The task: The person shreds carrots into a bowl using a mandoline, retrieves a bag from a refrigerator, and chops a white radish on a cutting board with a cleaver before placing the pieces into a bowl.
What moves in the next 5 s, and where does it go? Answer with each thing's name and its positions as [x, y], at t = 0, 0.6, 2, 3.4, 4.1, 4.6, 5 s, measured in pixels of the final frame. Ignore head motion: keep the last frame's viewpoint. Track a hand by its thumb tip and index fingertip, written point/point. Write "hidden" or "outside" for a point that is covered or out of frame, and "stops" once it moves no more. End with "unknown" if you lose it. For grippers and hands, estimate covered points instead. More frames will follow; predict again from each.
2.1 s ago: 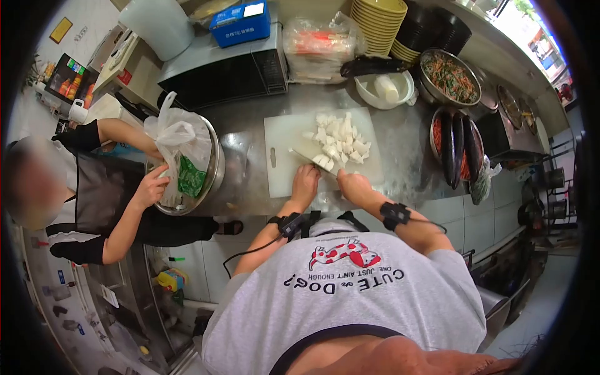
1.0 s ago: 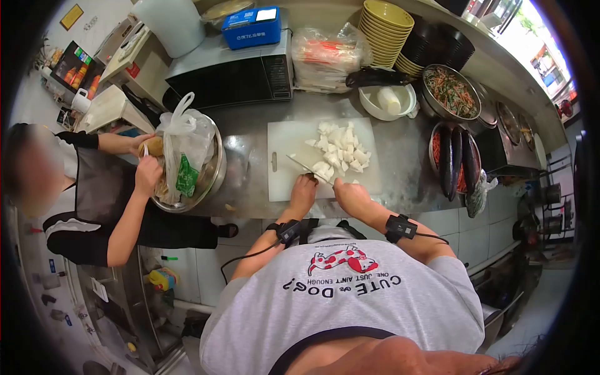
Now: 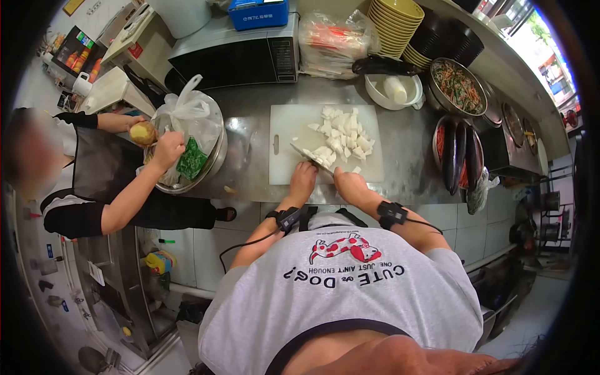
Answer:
steel cleaver with dark handle: [314, 159] [313, 160] [307, 160] [355, 117] [376, 120] [374, 125] [377, 128]
left hand: [314, 172]/[316, 171] [314, 173]/[314, 172] [309, 176]/[312, 172] [350, 189]/[366, 179] [344, 200]/[349, 193] [336, 181]/[339, 172] [326, 183]/[324, 175]
right hand: [337, 180]/[341, 179] [337, 181]/[341, 180] [333, 176]/[336, 175] [369, 140]/[372, 144] [387, 142]/[391, 148] [385, 146]/[388, 151] [388, 149]/[389, 154]

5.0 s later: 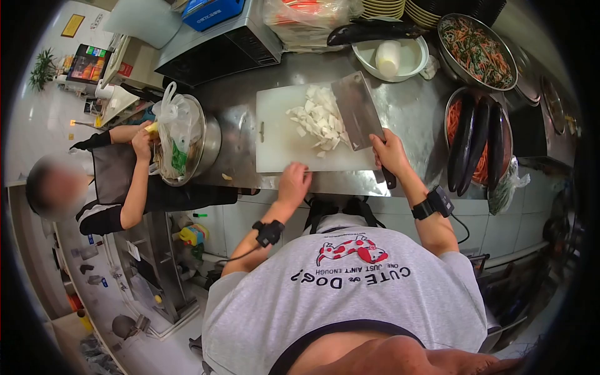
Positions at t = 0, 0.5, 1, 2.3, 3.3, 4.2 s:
steel cleaver with dark handle: [357, 111] [356, 113] [341, 107] [393, 151] [407, 146] [389, 139]
long peeled white radish: [388, 58] [388, 58] [388, 58] [388, 58] [327, 78] [279, 105]
left hand: [306, 173]/[303, 164] [310, 184]/[311, 174] [298, 127]/[307, 125] [359, 92]/[354, 60] [278, 93]/[284, 85] [278, 142]/[258, 119]
right hand: [371, 136]/[375, 142] [367, 137]/[368, 140] [352, 130]/[355, 133] [395, 182]/[397, 183] [409, 174]/[411, 176] [390, 166]/[391, 167]

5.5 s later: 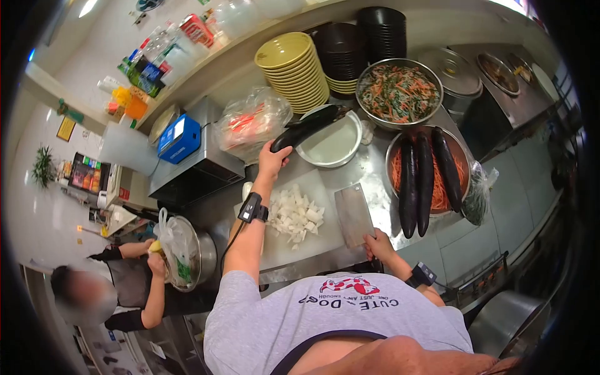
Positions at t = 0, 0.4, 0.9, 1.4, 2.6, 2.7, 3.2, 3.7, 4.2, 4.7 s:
steel cleaver with dark handle: [354, 216] [347, 217] [349, 215] [352, 216] [303, 236] [304, 234] [324, 165] [341, 181] [334, 209] [322, 199]
long dark purple eggplant: [307, 127] [241, 113] [227, 113] [236, 120] [239, 127] stops
chopped white radish pieces: [294, 214] [294, 214] [294, 214] [294, 214] [290, 207] [291, 206] [331, 132] [335, 137] stops
left hand: [291, 147]/[282, 142] [226, 157]/[227, 156] [220, 149]/[219, 150] [240, 143]/[217, 146] [305, 223]/[293, 214] [305, 221]/[292, 212] [330, 139]/[320, 127] [270, 151]/[276, 151] [296, 172]/[296, 164] [300, 211]/[290, 196]
right hand: [364, 236]/[364, 237] [358, 238]/[360, 238] [359, 237]/[361, 236] [363, 240]/[364, 239] [313, 246]/[317, 247] [312, 246]/[317, 247] [332, 170]/[336, 170] [354, 205]/[358, 206] [340, 230]/[343, 232] [328, 218]/[332, 220]

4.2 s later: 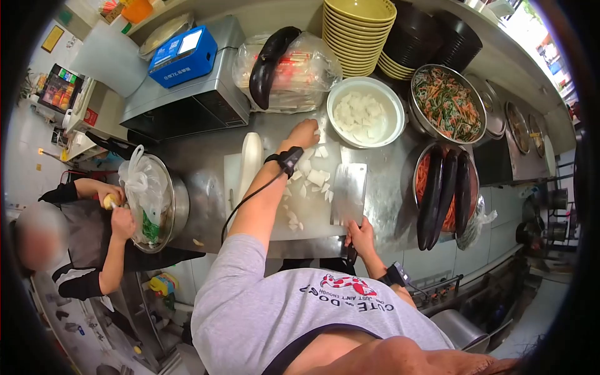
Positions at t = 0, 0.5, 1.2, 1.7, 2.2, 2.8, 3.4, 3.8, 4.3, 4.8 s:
steel cleaver with dark handle: [349, 194] [340, 180] [335, 192] [387, 148] [343, 174] [316, 172] [314, 194] [287, 198] [377, 148] [410, 121]
left hand: [313, 138]/[315, 128] [313, 187]/[306, 165] [338, 183]/[333, 162] [370, 104]/[368, 91] [283, 155]/[278, 146] [306, 216]/[279, 190] [305, 198]/[288, 175] [292, 195]/[285, 178] [381, 141]/[379, 119] [369, 100]/[369, 94]
right hand: [350, 219]/[352, 221] [342, 203]/[345, 206] [334, 213]/[337, 216] [390, 176]/[392, 177] [359, 202]/[364, 201] [338, 195]/[343, 196] [318, 218]/[321, 223] [293, 220]/[300, 227] [370, 180]/[368, 182] [407, 147]/[406, 154]

